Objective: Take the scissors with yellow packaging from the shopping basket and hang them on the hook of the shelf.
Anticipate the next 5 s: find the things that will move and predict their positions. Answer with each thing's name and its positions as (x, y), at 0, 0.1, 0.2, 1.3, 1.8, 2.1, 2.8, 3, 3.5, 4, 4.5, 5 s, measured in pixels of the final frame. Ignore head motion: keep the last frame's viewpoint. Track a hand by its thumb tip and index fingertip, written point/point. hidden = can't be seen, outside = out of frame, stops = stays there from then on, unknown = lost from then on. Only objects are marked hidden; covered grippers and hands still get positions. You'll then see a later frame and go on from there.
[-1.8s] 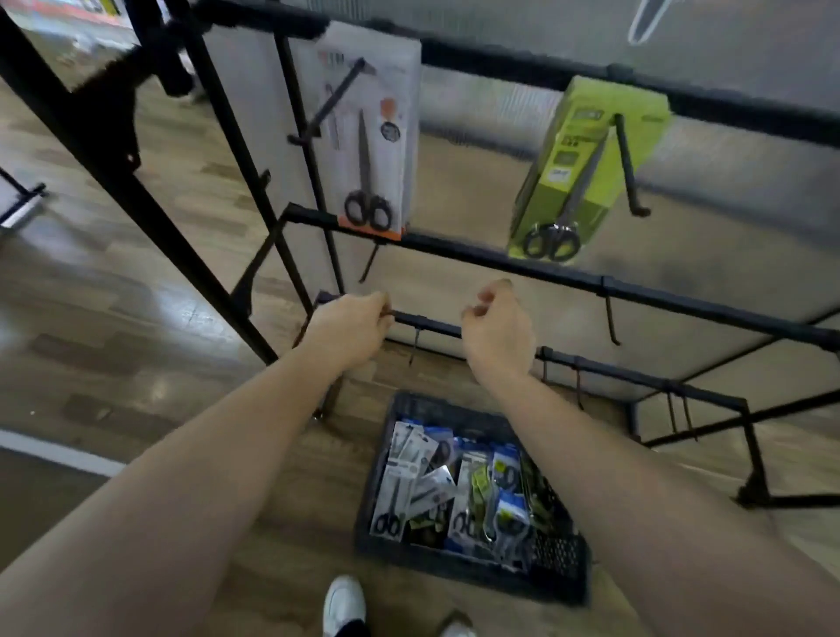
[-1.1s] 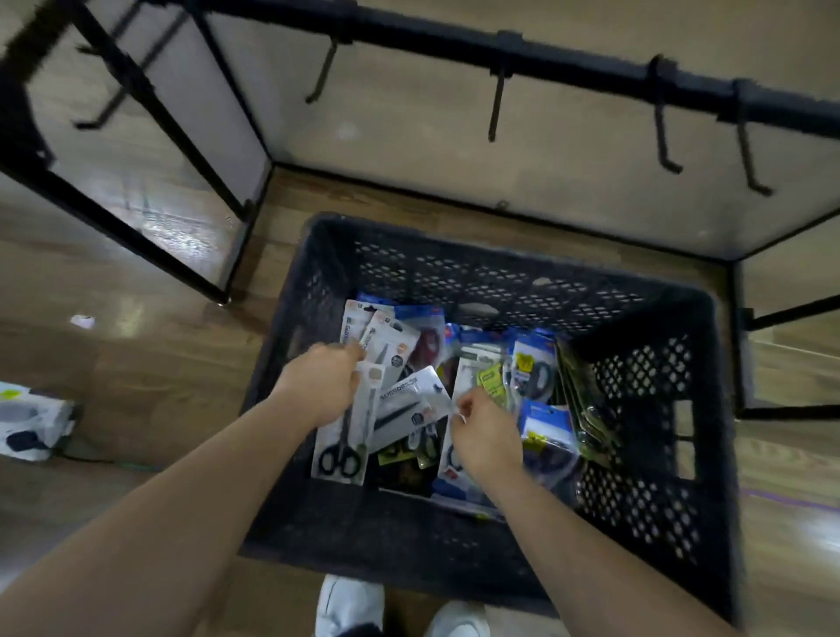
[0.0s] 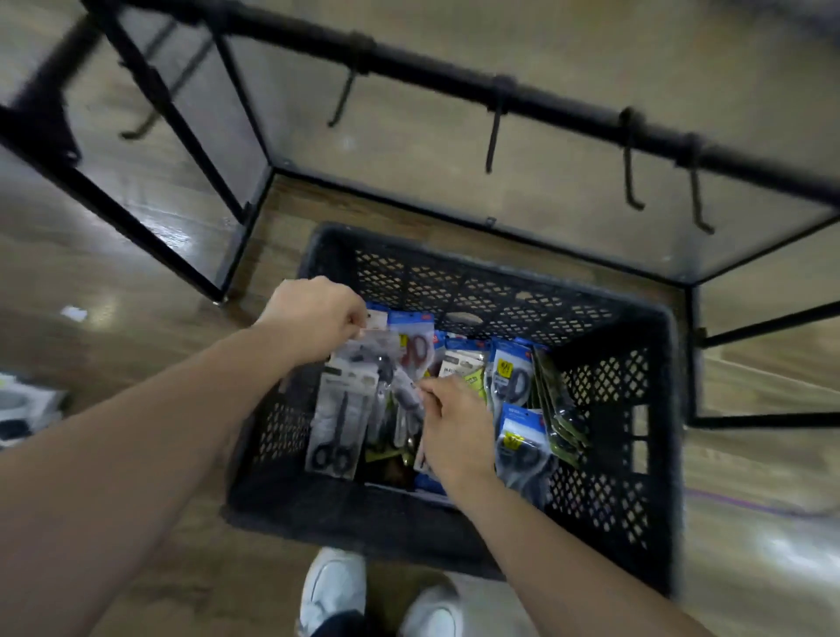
small scissors on white and orange card: (365, 352) (343, 309) (225, 214) hidden hidden hidden hidden hidden hidden hidden hidden hidden
small scissors on white and orange card: (408, 393) (421, 378) (424, 360) hidden hidden hidden hidden hidden hidden hidden hidden hidden
large black scissors on white card: (453, 381) (453, 381) (453, 381) (453, 381) (453, 381) (453, 381) (453, 381) (453, 381) (453, 381) (445, 415) (439, 428) (481, 384)
left hand: (361, 318)/(367, 317) (344, 283)/(354, 285) (293, 199)/(317, 212) unknown
right hand: (424, 389)/(411, 381) (456, 382)/(431, 354) (501, 335)/(465, 296) unknown

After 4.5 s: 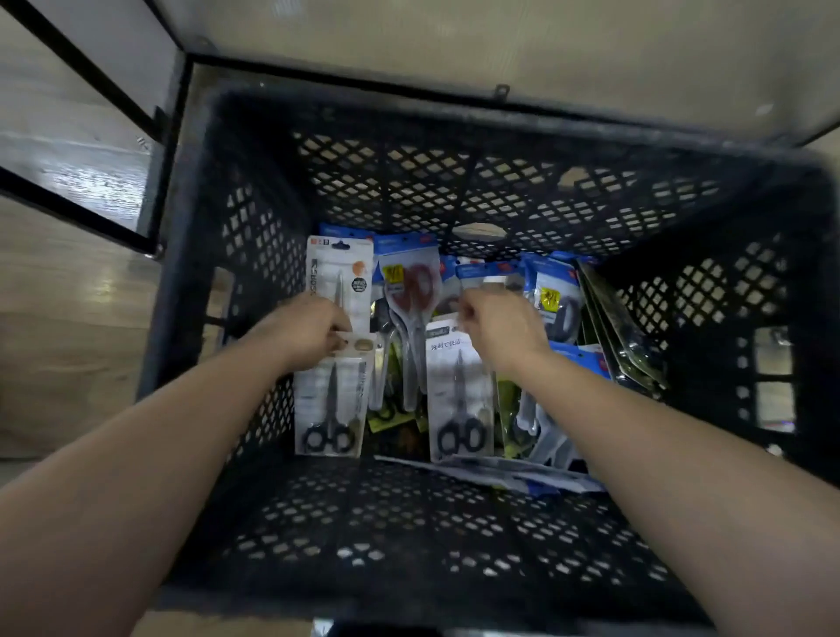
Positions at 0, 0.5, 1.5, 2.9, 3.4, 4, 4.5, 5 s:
large black scissors on white card: (332, 397) (229, 436) hidden hidden hidden hidden hidden hidden
large black scissors on white card: (459, 390) (527, 340) hidden hidden hidden hidden hidden hidden
left hand: (346, 337)/(350, 331) (188, 259)/(197, 285) unknown
right hand: (469, 311)/(464, 308) (647, 209)/(630, 225) unknown

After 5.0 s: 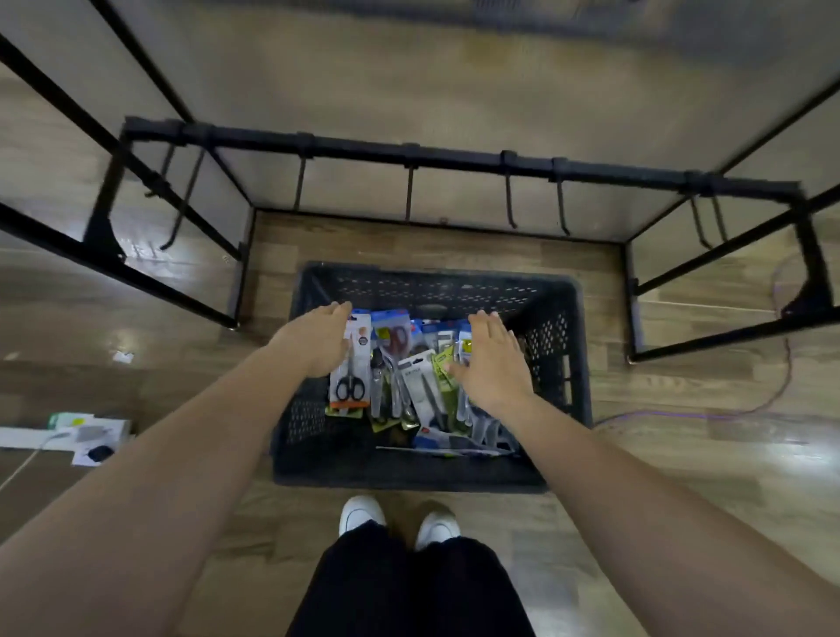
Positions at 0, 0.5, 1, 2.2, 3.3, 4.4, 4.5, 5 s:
small scissors on white and orange card: (350, 364) (356, 363) (357, 381) outside outside hidden hidden hidden
large black scissors on white card: (425, 390) (422, 395) (422, 400) (234, 342) hidden hidden hidden hidden
left hand: (349, 333)/(344, 291) (353, 336)/(357, 315) (363, 352)/(357, 328) unknown
right hand: (447, 355)/(473, 306) (410, 373)/(415, 346) (417, 362)/(411, 358) (260, 227)/(250, 255) unknown

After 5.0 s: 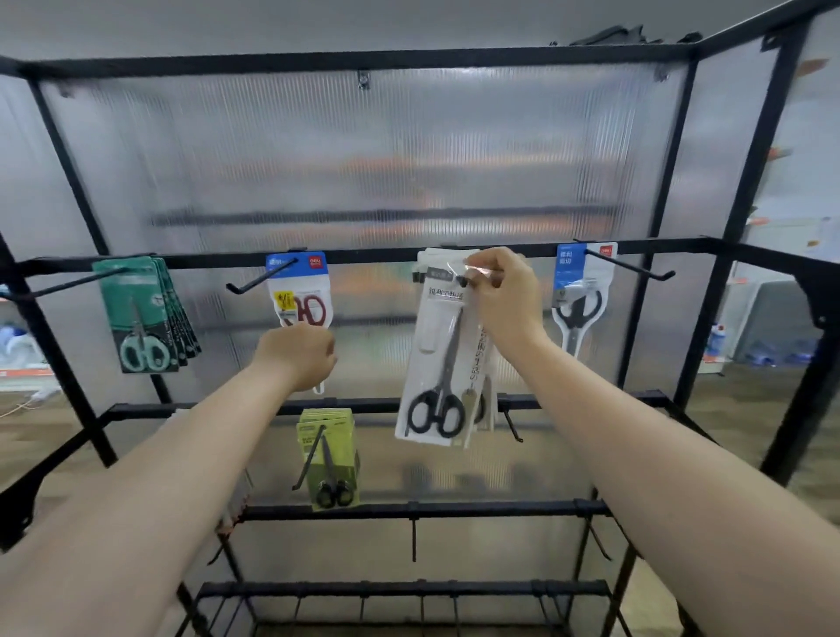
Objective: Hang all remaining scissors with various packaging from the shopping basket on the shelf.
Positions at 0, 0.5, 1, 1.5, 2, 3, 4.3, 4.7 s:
large black scissors on white card: (446, 357) (438, 337) hidden hidden hidden hidden (447, 329) (447, 329)
red scissors in blue-topped pack: outside outside outside outside outside outside (239, 628) (202, 575)
black scissors in blue-topped pack: outside outside outside outside outside outside (302, 616) (292, 547)
left hand: (336, 343)/(323, 350) (293, 418)/(285, 425) (273, 633)/(269, 635) outside outside outside (256, 581)/(256, 582) (231, 500)/(229, 498)
right hand: (472, 275)/(466, 261) (417, 387)/(493, 362) (370, 629)/(417, 604) outside outside outside (315, 569)/(319, 580) (311, 483)/(308, 499)

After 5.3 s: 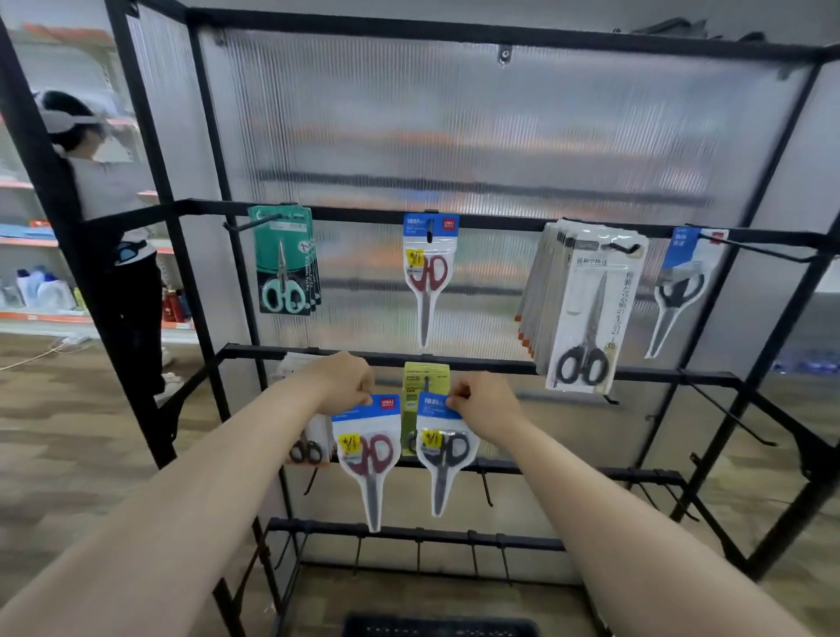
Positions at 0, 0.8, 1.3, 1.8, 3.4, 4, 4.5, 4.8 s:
red scissors in blue-topped pack: (369, 453) (425, 336) (412, 289) (419, 291) (426, 274) (429, 255) stops
black scissors in blue-topped pack: (445, 447) (585, 376) (592, 363) (585, 339) (723, 292) (704, 285) stops
left hand: (373, 394)/(369, 393) (428, 256)/(425, 254) (433, 211)/(435, 210) (421, 216)/(430, 221) (468, 260)/(447, 235) (464, 171)/(440, 184) (362, 355)/(355, 373) (377, 520)/(372, 517)
right hand: (446, 397)/(448, 403) (599, 300)/(586, 309) (607, 294)/(597, 301) (610, 277)/(596, 280) (738, 248)/(766, 231) (629, 369)/(666, 387) (487, 523)/(500, 518) (480, 607)/(492, 600)

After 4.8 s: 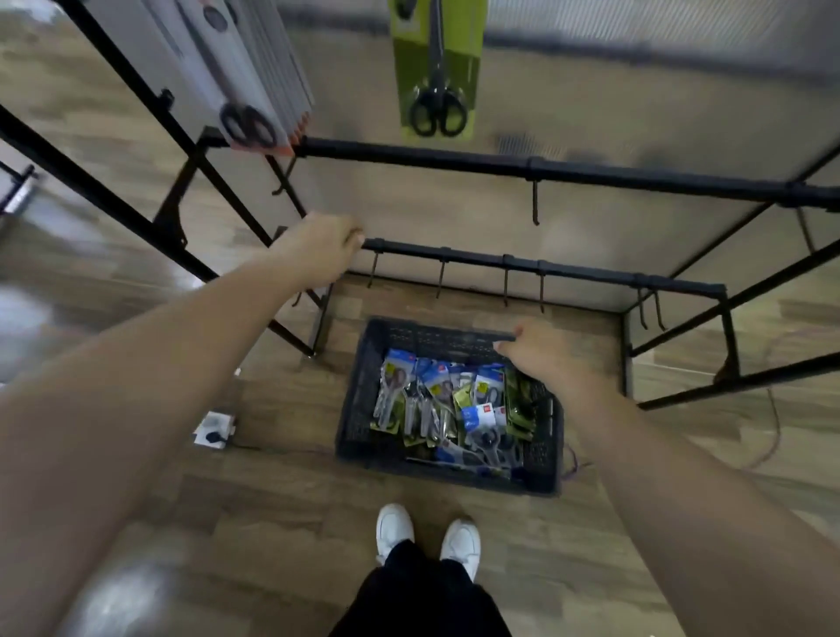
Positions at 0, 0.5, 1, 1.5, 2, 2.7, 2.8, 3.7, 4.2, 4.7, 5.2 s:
red scissors in blue-topped pack: (437, 385) (437, 385) (444, 387) (443, 394) (405, 322) hidden hidden hidden hidden hidden hidden
black scissors in blue and white pack: (483, 432) (483, 432) (475, 427) (472, 420) (469, 348) (562, 7) outside hidden hidden hidden hidden
left hand: (358, 233)/(357, 230) (419, 364)/(419, 353) (434, 371)/(430, 364) (434, 382)/(424, 380) (397, 306)/(396, 297) unknown
right hand: (494, 340)/(513, 334) (470, 410)/(479, 402) (478, 424)/(477, 396) (472, 408)/(471, 413) (483, 325)/(476, 320) outside outside unknown

